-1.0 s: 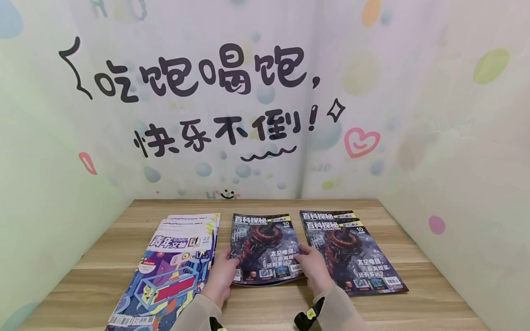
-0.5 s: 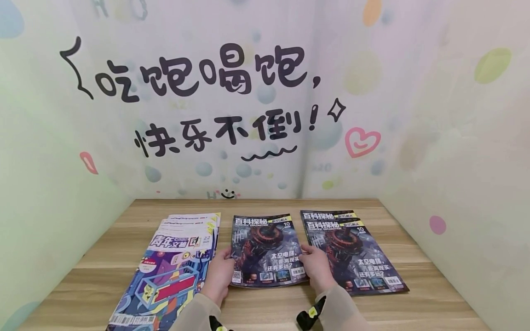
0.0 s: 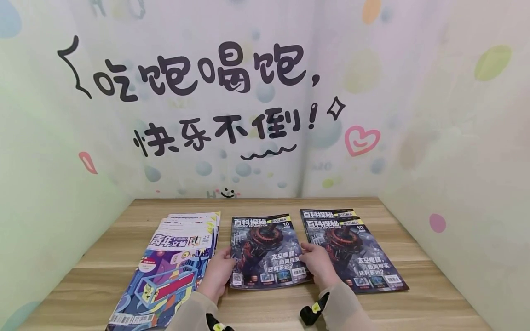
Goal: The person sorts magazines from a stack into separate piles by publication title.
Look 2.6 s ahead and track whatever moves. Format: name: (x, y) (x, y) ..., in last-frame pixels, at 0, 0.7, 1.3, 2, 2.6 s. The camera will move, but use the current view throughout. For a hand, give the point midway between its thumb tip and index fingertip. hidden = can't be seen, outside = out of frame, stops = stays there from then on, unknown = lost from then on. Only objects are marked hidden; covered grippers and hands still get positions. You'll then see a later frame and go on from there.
dark-covered science magazine: (266, 251) (266, 251) (267, 246) (303, 251) (345, 260)
left hand: (231, 253) (230, 253) (232, 250) (266, 256) (310, 259)
right hand: (300, 250) (300, 252) (302, 249) (336, 253) (379, 260)

